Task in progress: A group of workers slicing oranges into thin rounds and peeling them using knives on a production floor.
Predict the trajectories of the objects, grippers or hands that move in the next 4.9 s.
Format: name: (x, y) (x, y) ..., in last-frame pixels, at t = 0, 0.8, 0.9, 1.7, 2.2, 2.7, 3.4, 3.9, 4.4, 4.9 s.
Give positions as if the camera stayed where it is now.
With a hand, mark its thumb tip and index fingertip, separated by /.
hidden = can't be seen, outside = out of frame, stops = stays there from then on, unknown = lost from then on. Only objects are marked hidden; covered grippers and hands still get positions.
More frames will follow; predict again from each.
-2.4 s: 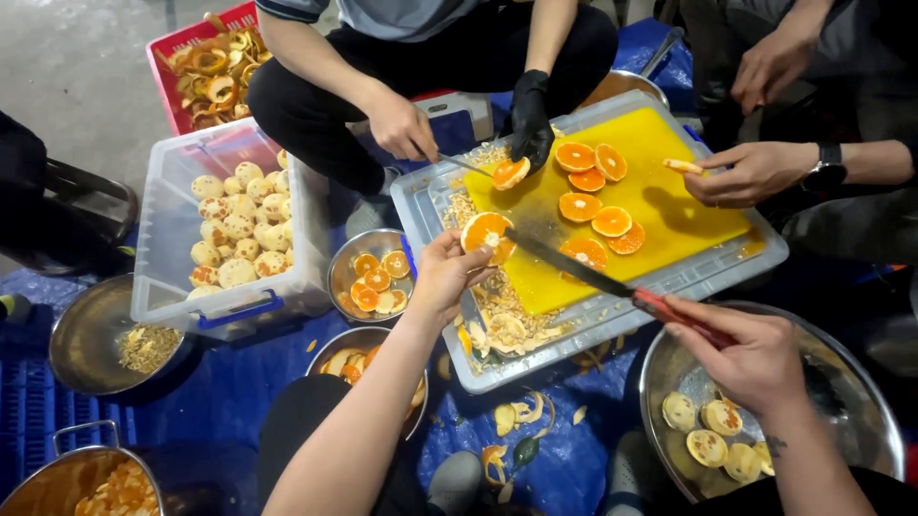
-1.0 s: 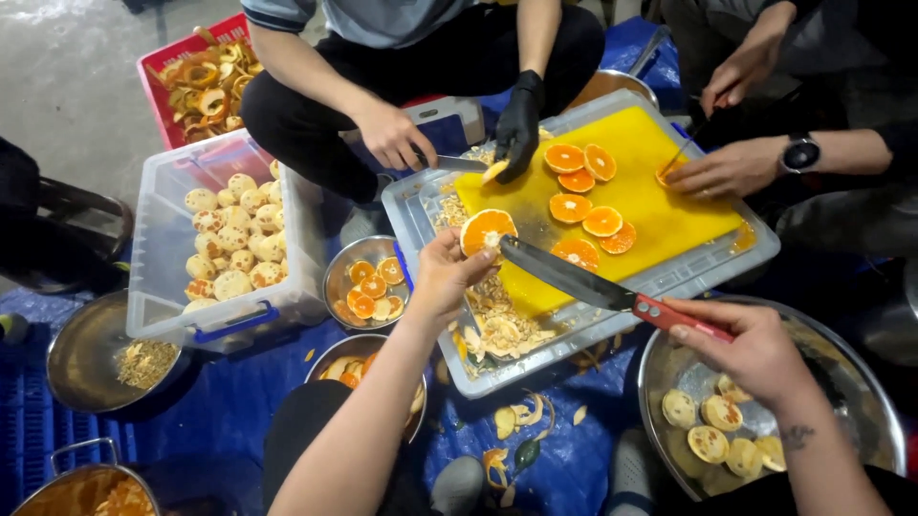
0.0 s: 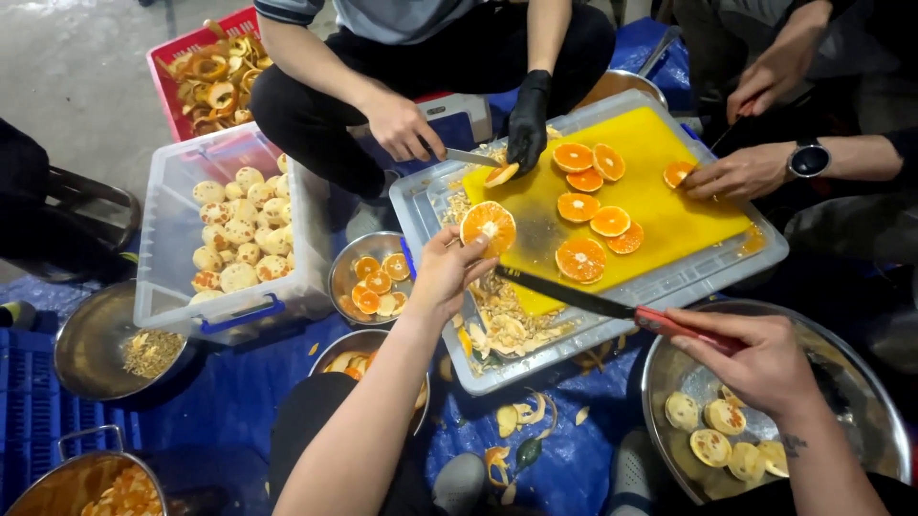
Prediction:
red-handled knife: (620, 311) (605, 297) (605, 299) (622, 310) (634, 317) (629, 306) (628, 319) (631, 318) (652, 322) (645, 325)
round orange slice: (488, 229) (491, 232) (488, 233) (656, 372) (496, 239) (497, 236) (503, 247) stops
left hand: (485, 239)/(473, 234) (487, 237)/(478, 233) (485, 239)/(475, 233) (654, 391)/(630, 376) (508, 261)/(485, 242) (508, 251)/(487, 241) (513, 275)/(515, 253) (507, 268)/(504, 263) (507, 272)/(510, 256) (502, 255)/(507, 248)

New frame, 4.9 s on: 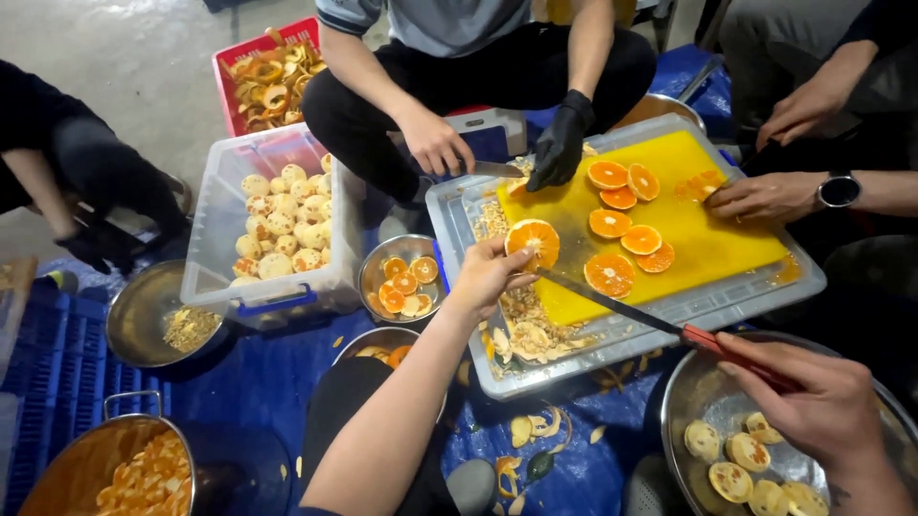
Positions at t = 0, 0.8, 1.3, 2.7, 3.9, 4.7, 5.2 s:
round orange slice: (532, 245) (535, 246) (535, 246) (530, 251) (544, 266) (519, 268) (522, 257)
left hand: (530, 251)/(536, 245) (536, 250)/(532, 241) (538, 254)/(524, 243) (528, 251)/(519, 244) (549, 270)/(535, 249) (523, 265)/(508, 253) (519, 256)/(512, 251)
right hand: (724, 366)/(725, 336) (717, 364)/(723, 329) (717, 363)/(720, 333) (720, 363)/(723, 334) (736, 373)/(727, 342) (707, 378)/(710, 343) (707, 373)/(712, 340)

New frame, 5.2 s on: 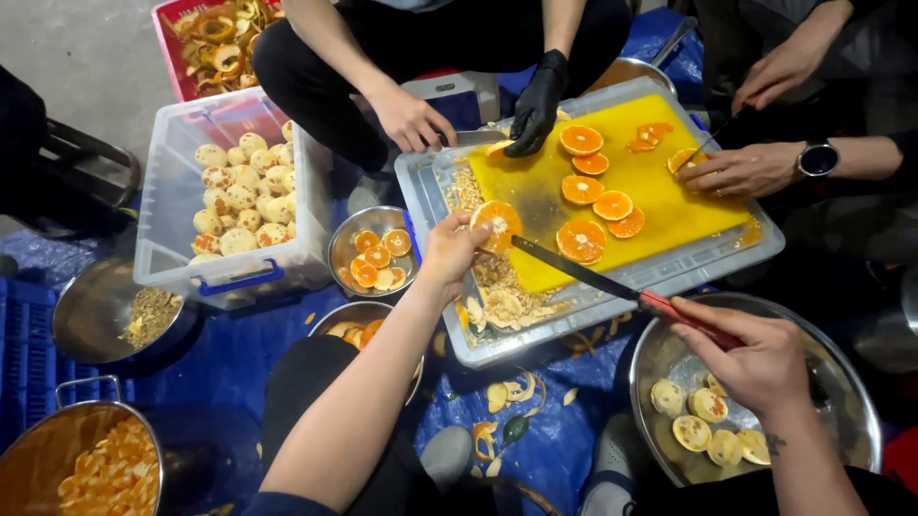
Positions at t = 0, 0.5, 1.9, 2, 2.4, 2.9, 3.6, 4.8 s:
red-handled knife: (625, 292) (624, 288) (644, 274) (639, 277) (639, 290) (651, 285) (638, 285) (643, 292)
round orange slice: (495, 225) (501, 214) (518, 211) (518, 210) (519, 210) (514, 205) (513, 202) (516, 218)
left hand: (492, 224)/(485, 219) (498, 223)/(481, 214) (504, 218)/(498, 206) (503, 217)/(497, 205) (503, 217)/(493, 205) (510, 220)/(496, 203) (512, 220)/(497, 207) (505, 228)/(497, 216)
right hand: (675, 333)/(679, 301) (670, 330)/(676, 297) (690, 321)/(691, 290) (686, 326)/(691, 291) (686, 333)/(693, 300) (698, 331)/(707, 297) (684, 331)/(692, 297) (694, 341)/(696, 304)

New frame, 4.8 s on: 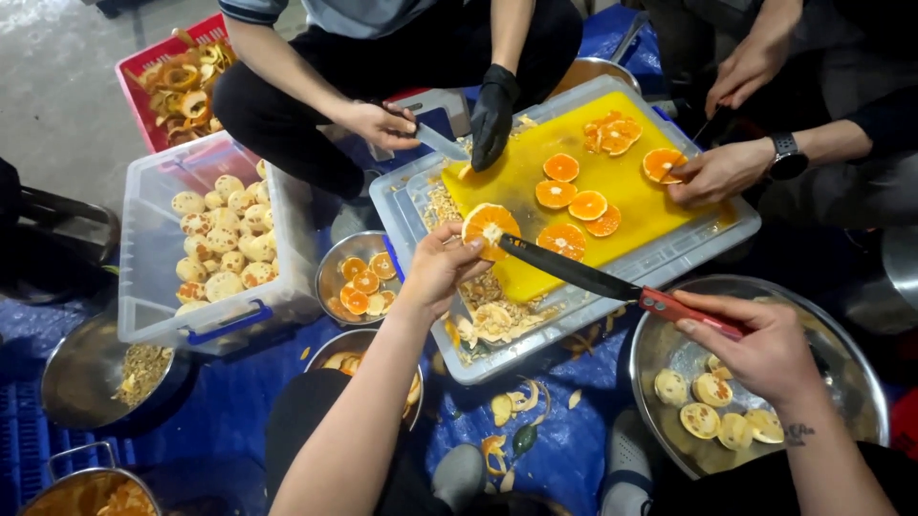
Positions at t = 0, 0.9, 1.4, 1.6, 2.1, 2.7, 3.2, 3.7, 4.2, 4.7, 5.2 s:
red-handled knife: (624, 290) (620, 293) (627, 286) (625, 286) (615, 304) (630, 327) (595, 333) (609, 318) (607, 318) (611, 325) (614, 326)
round orange slice: (491, 231) (490, 236) (489, 248) (504, 263) (514, 271) (484, 241) (468, 233) (471, 241) (472, 246) (485, 259) (486, 262)
left hand: (481, 243)/(472, 232) (481, 245)/(474, 239) (483, 247)/(470, 229) (489, 260)/(499, 239) (508, 271)/(520, 262) (473, 248)/(465, 240) (465, 254)/(449, 231) (466, 258)/(452, 236) (471, 263)/(460, 247) (491, 275)/(483, 256) (495, 280)/(484, 255)
right hand: (680, 332)/(677, 295) (677, 331)/(677, 302) (681, 323)/(684, 292) (682, 322)/(681, 292) (670, 337)/(665, 309) (683, 378)/(677, 345) (646, 376)/(635, 348) (654, 367)/(660, 336) (657, 358)/(663, 332) (666, 363)/(664, 338) (668, 367)/(667, 337)

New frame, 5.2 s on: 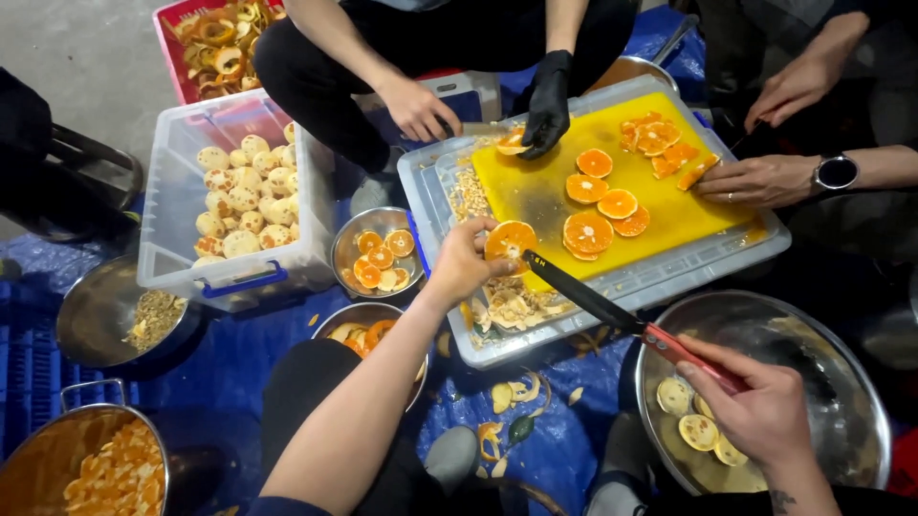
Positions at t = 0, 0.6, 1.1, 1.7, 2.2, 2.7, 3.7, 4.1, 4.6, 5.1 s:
left hand: (518, 264)/(509, 238) (523, 271)/(515, 239) (507, 254)/(497, 231) (508, 254)/(499, 228) (505, 250)/(496, 230) (505, 244)/(494, 226) (513, 244)/(491, 224) (517, 240)/(496, 223) (521, 244)/(503, 222) (511, 243)/(496, 220)
right hand: (682, 370)/(684, 340) (692, 371)/(672, 353) (680, 360)/(682, 333) (677, 363)/(679, 335) (672, 365)/(675, 342) (686, 360)/(690, 337) (676, 375)/(679, 348) (690, 364)/(697, 340) (694, 365)/(700, 338) (699, 372)/(706, 342)

